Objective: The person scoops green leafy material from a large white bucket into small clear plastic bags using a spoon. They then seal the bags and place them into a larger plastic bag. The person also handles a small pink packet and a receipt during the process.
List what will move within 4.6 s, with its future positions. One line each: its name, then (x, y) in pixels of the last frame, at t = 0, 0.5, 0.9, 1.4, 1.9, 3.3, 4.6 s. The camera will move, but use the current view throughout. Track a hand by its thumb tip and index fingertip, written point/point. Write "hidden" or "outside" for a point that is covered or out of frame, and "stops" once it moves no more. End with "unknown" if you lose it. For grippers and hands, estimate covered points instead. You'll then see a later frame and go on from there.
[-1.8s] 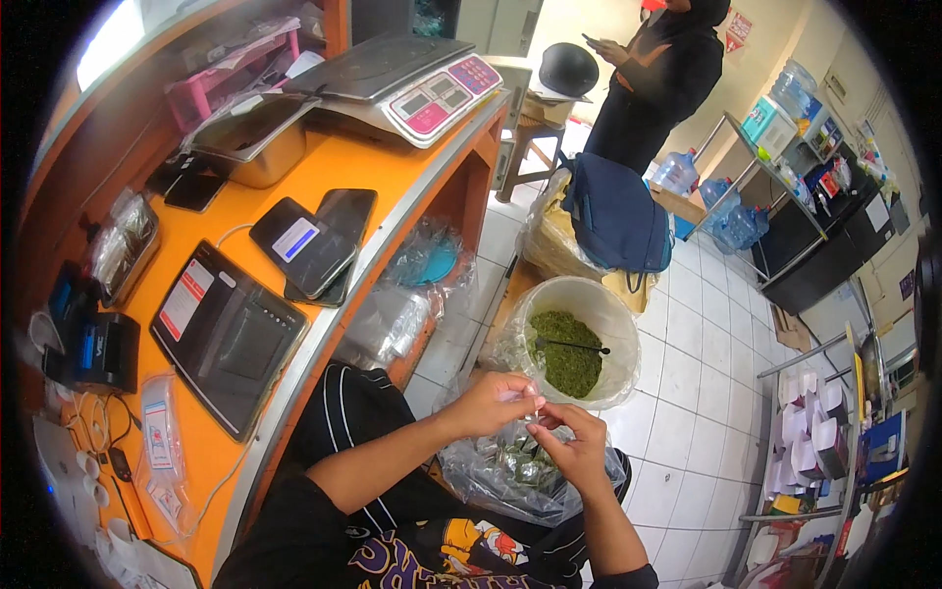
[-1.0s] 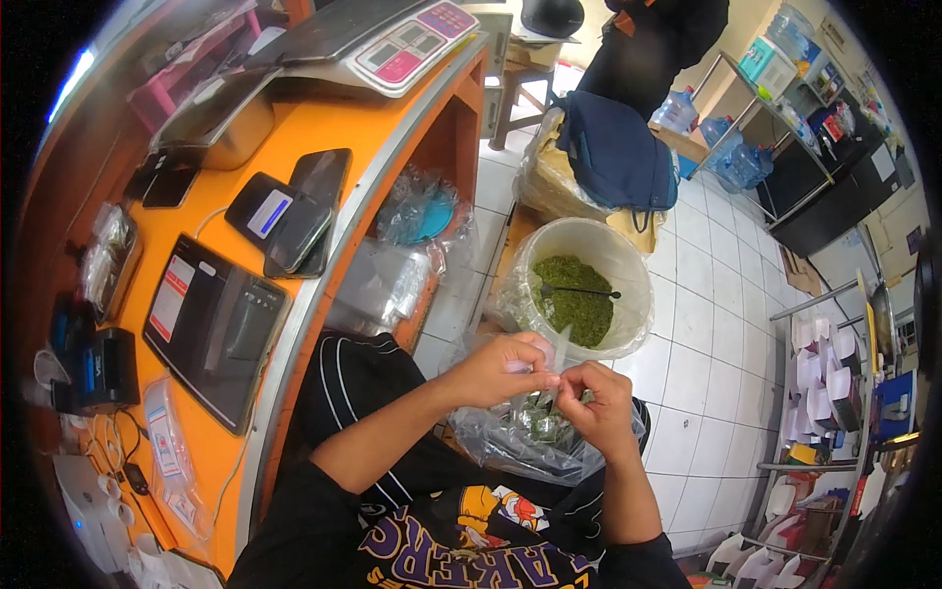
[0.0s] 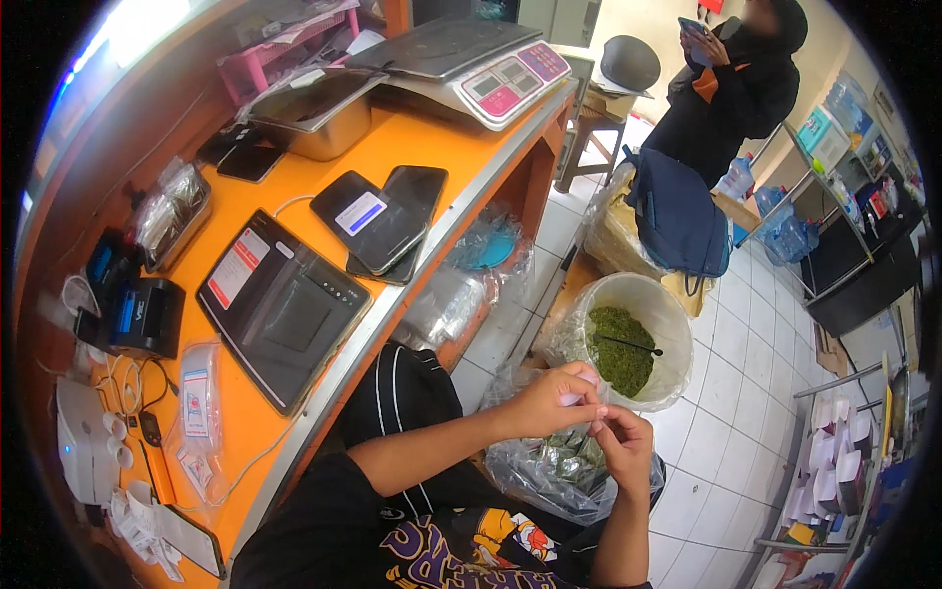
black plastic spoon: (626, 343) (626, 343) (626, 343) (626, 343) (626, 343) (626, 343) (594, 338)
small clear zip bag: (601, 403) (599, 400) (601, 406) (601, 412) (615, 383) (594, 379) (575, 491)
pinkish stack of small plastic bags: (571, 398) (572, 398) (582, 406) (575, 408) (561, 384) (549, 368) (559, 469)
left hand: (597, 416)/(590, 416) (595, 414)/(587, 413) (593, 412)/(585, 412) (586, 419)/(573, 418) (592, 403)/(596, 383) (582, 374)/(579, 377) (555, 508)/(591, 491)
right hand: (590, 426)/(592, 412) (598, 418)/(600, 413) (597, 414)/(603, 422) (601, 439)/(599, 428) (629, 389)/(634, 385) (614, 380)/(609, 380) (617, 347)/(618, 346)

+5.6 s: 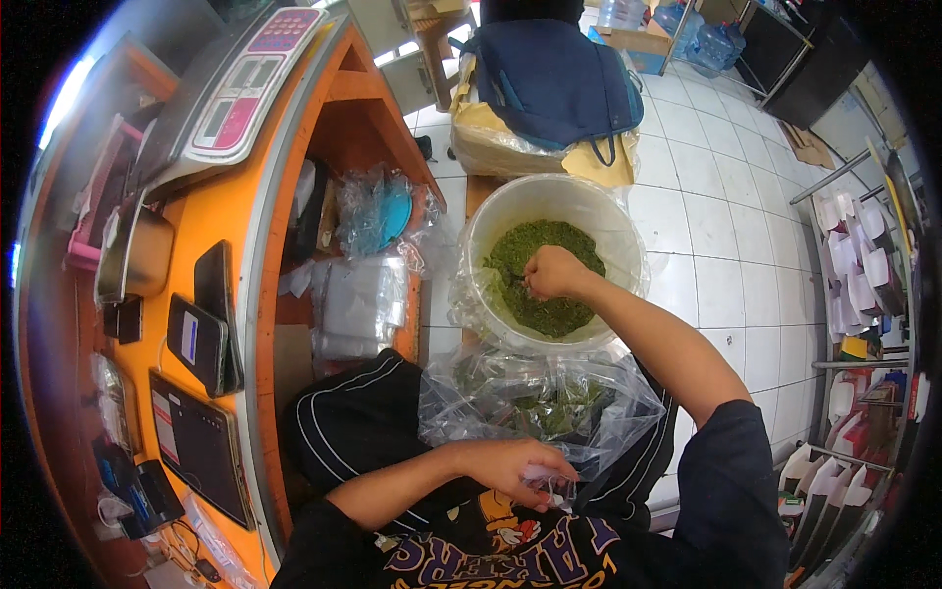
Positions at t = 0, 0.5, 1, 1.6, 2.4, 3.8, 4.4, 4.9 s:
black plastic spoon: (523, 280) (540, 257) (571, 238) (585, 243) (611, 229) (532, 319) stops
small clear zip bag: (556, 487) (529, 416) (486, 276) (527, 258) (552, 228) (512, 295) (485, 334) (484, 357)
pinkish stack of small plastic bags: (533, 474) (489, 402) (456, 287) (512, 260) (525, 247) (400, 311) (375, 336) (381, 347)
left hand: (537, 507)/(575, 479) (515, 448)/(546, 391) (498, 303)/(478, 247) (542, 272)/(519, 227) (569, 248)/(539, 198) (452, 287)/(455, 272) (441, 325)/(441, 304) (446, 335)/(444, 320)
right hand: (534, 283)/(535, 290) (553, 257)/(548, 267) (584, 245)/(579, 254) (611, 249)/(607, 250) (637, 248)/(643, 246) (560, 286)/(547, 270) (537, 296)/(523, 279) (529, 322)/(525, 304)

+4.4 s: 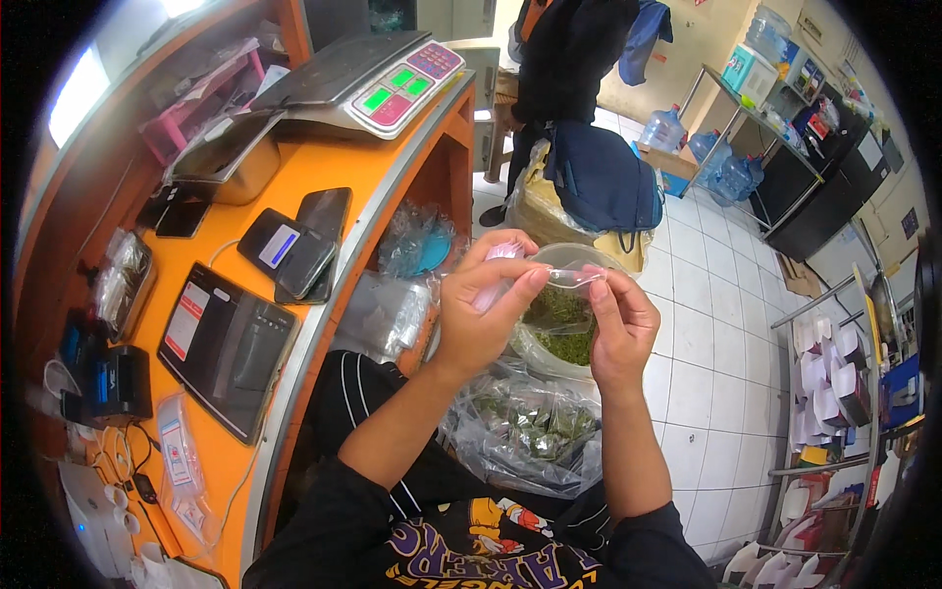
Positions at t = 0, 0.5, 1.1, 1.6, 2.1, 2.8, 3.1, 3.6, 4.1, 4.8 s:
small clear zip bag: (561, 299) (558, 312) (545, 315) (539, 319) (532, 319) (534, 328) (538, 328) (559, 328) (581, 339) (572, 356)
pinkish stack of small plastic bags: (493, 278) (492, 289) (479, 297) (486, 305) (481, 304) (486, 303) (489, 303) (506, 307) (523, 327) (530, 331)
left hand: (543, 281)/(545, 269) (541, 290)/(543, 281) (519, 284)/(519, 280) (535, 301)/(536, 284) (523, 297)/(524, 289) (520, 295)/(530, 298) (524, 293)/(533, 297) (553, 321)/(555, 315) (563, 337)/(564, 333) (570, 349)/(570, 339)
right hand: (594, 285)/(587, 275) (590, 295)/(590, 285) (578, 298)/(578, 290) (551, 300)/(553, 289) (545, 301)/(546, 292) (555, 310)/(552, 306) (567, 309)/(555, 306) (577, 322)/(575, 312) (623, 299)/(609, 289) (595, 312)/(583, 312)

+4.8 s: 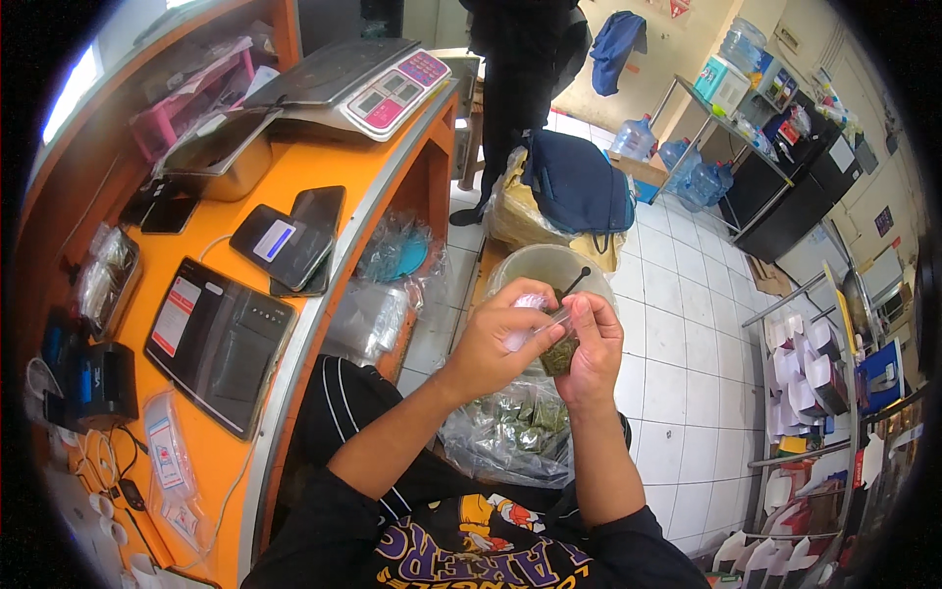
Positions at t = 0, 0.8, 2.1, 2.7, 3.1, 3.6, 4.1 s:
small clear zip bag: (559, 343) (548, 346) (542, 409) (546, 397) (569, 391) (562, 388) (584, 347)
pinkish stack of small plastic bags: (520, 321) (490, 310) (503, 366) (494, 356) (506, 347) (503, 356) (516, 348)
left hand: (558, 336)/(557, 328) (536, 325)/(538, 314) (516, 405)/(523, 392) (513, 395)/(516, 383) (545, 379)/(550, 363) (521, 383)/(529, 373) (559, 358)/(552, 352)
right hand: (579, 302)/(568, 302) (554, 324)/(553, 320) (545, 401)/(544, 395) (551, 390)/(550, 385) (567, 375)/(571, 373) (569, 377)/(574, 375) (586, 333)/(586, 334)

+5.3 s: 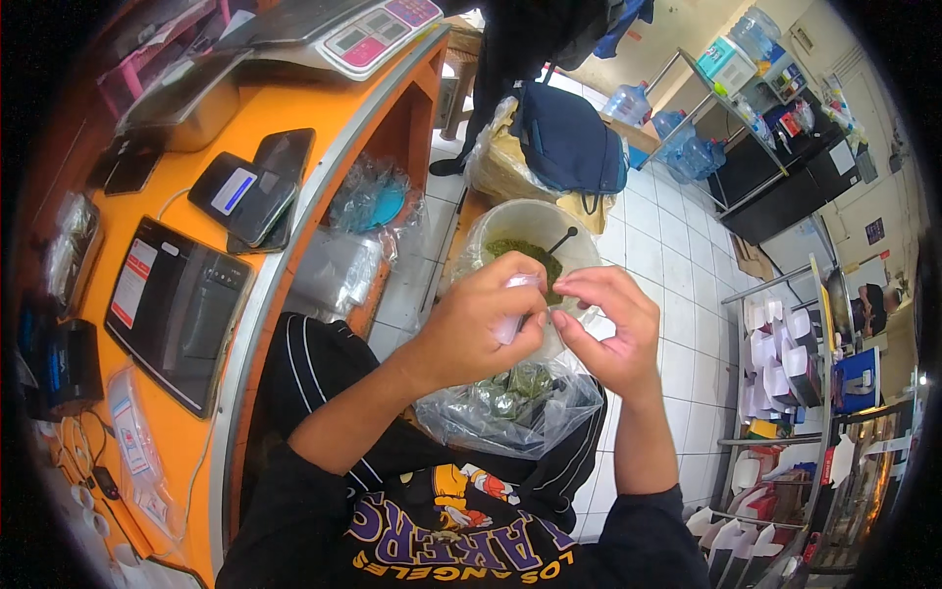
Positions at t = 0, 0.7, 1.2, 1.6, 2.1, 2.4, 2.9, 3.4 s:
small clear zip bag: (551, 336) (536, 337) (531, 335) (768, 448) (534, 372) (537, 371) hidden hidden
pinkish stack of small plastic bags: (509, 318) (498, 316) (492, 315) (464, 301) (488, 325) (500, 343) (489, 323) (497, 338)
left hand: (537, 324)/(536, 316) (524, 326)/(518, 318) (527, 325)/(524, 319) (513, 332)/(514, 320) (518, 364)/(530, 336) (522, 372)/(532, 361) (508, 293)/(522, 270) (517, 298)/(527, 285)
right hand: (561, 311)/(567, 291) (620, 293)/(621, 276) (557, 316)/(555, 314) (662, 327)/(659, 327) (555, 365)/(557, 365) (552, 352)/(548, 358) (530, 353)/(533, 344) (520, 339)/(502, 347)

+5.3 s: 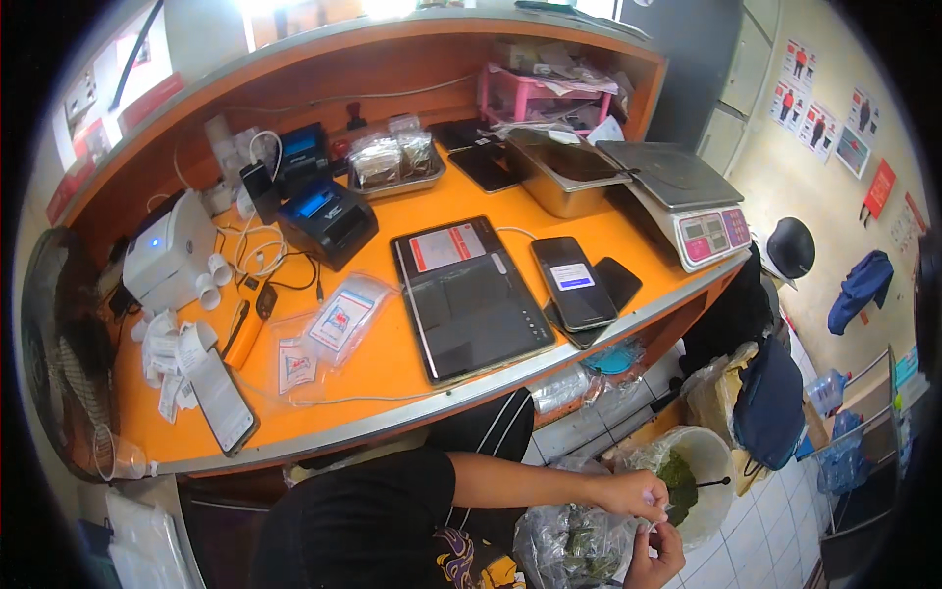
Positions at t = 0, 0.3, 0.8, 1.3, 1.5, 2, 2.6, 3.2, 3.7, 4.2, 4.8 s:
pinkish stack of small plastic bags: (649, 498) (655, 503) (653, 500) (642, 510) (643, 507) (645, 498) (647, 485) (649, 495) (645, 498) (648, 466) (634, 509)
small clear zip bag: (653, 526) (658, 531) (660, 525) (651, 525) (651, 525) (649, 519) (678, 508) (674, 517) (673, 522) (668, 538) (641, 528)
left hand: (657, 522)/(646, 518) (656, 533)/(646, 527) (654, 529)/(648, 523) (644, 524)/(637, 518) (636, 525)/(630, 519) (626, 521)/(621, 514) (662, 510)/(659, 506) (658, 518)/(650, 516) (659, 518)/(649, 514) (659, 493)/(661, 488) (619, 544)/(633, 536)
right hand: (649, 525)/(656, 521) (653, 535)/(656, 526) (652, 526)/(644, 529) (643, 526)/(642, 528) (650, 529)/(649, 536) (635, 545)/(634, 532) (690, 517)/(694, 511) (679, 525)/(677, 524) (674, 533)/(673, 532) (667, 544)/(670, 538) (624, 563)/(633, 528)

